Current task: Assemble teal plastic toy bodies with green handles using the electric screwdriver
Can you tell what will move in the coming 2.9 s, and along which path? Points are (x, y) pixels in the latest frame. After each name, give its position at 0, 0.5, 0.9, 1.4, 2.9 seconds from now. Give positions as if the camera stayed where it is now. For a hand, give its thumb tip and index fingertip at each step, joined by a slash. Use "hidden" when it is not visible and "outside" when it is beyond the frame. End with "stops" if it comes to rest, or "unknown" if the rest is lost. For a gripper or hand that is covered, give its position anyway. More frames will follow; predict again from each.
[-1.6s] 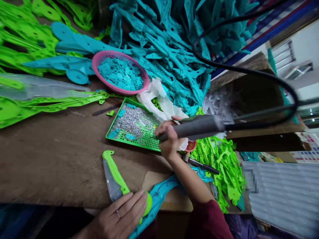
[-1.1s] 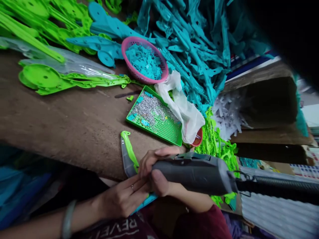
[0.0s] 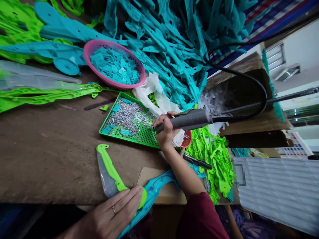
grey electric screwdriver: (186, 120) (222, 131) (216, 122) (197, 119) hidden
teal toy body assembly: (159, 185) (158, 183) (158, 183) (158, 183) (160, 178)
left hand: (127, 216)/(143, 199) (137, 155)/(142, 138) (153, 142)/(157, 134) (153, 138)/(150, 126) (122, 207)/(136, 198)
right hand: (166, 116)/(169, 112) (190, 124)/(188, 113) (194, 117)/(191, 108) (180, 115)/(182, 109) unknown

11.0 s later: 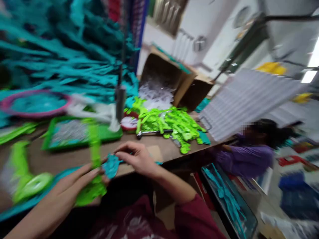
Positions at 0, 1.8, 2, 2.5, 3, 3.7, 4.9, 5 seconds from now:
teal toy body assembly: (109, 167) (112, 162) (105, 163) (107, 159) (106, 158) (86, 160) (103, 159) (103, 159)
green plastic handle piece: (94, 166) (127, 175) (122, 171) (105, 151) (105, 148) (76, 189) (76, 152) (81, 149)
left hand: (106, 165)/(109, 165) (130, 179)/(122, 195) (128, 171)/(122, 184) (102, 158)/(100, 167) (96, 156)/(95, 164) (99, 176)/(100, 180) (80, 145)/(90, 148) (88, 145)/(90, 155)
right hand: (115, 155)/(114, 155) (152, 172)/(150, 162) (130, 171)/(123, 168) (111, 160)/(110, 160) (102, 155)/(102, 148) (98, 165)/(99, 165) (111, 156)/(112, 163) (108, 165)/(108, 169)

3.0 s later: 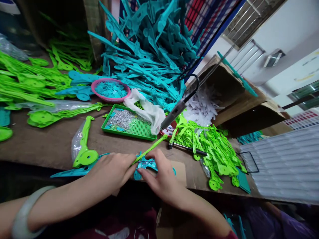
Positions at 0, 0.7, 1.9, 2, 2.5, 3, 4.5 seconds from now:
teal toy body assembly: (140, 166) (127, 164) (138, 167) (137, 167) (135, 171) (133, 167) (135, 165)
green plastic handle piece: (142, 156) (112, 194) (123, 155) (128, 153) (143, 169) (140, 173) (148, 164)
left hand: (133, 162)/(129, 167) (133, 192)/(131, 194) (130, 151)/(133, 154) (135, 153)/(131, 162) (147, 181)/(138, 190) (142, 174)/(137, 186) (140, 174)/(138, 180)
right hand: (141, 168)/(144, 159) (136, 179)/(136, 178) (146, 170)/(143, 176) (141, 178)/(138, 181) (154, 172)/(153, 172) (152, 171)/(148, 173) (152, 164)/(151, 164)

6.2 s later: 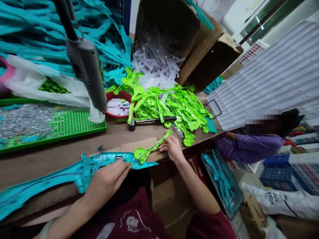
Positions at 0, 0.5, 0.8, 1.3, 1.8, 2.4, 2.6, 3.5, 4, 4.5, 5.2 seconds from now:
teal toy body assembly: (82, 173) (62, 182) (61, 180) (60, 180) (60, 179) (58, 180) (57, 179) (58, 175) (59, 169) (59, 173) (60, 178)
green plastic handle piece: (151, 149) (140, 152) (140, 150) (137, 145) stops
left hand: (127, 167)/(130, 168) (119, 172)/(120, 176) (119, 169)/(124, 172) (119, 168)/(125, 171) (117, 167)/(121, 172) (119, 165)/(128, 164) (118, 164)/(127, 164) (116, 165)/(127, 164) (118, 162)/(126, 166) unknown
right hand: (162, 136)/(166, 139) (148, 148)/(149, 143) (138, 155)/(140, 154) (140, 148)/(137, 148) (134, 152)/(137, 150) (136, 151)/(132, 153) (138, 152)/(132, 151) stops

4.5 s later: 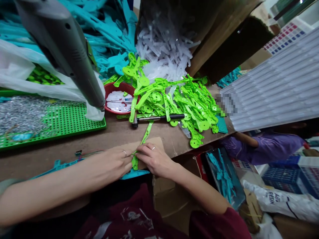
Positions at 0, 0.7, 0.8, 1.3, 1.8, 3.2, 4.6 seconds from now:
teal toy body assembly: (57, 175) (59, 182) (57, 181) (57, 180) (58, 179) (56, 182) (56, 183)

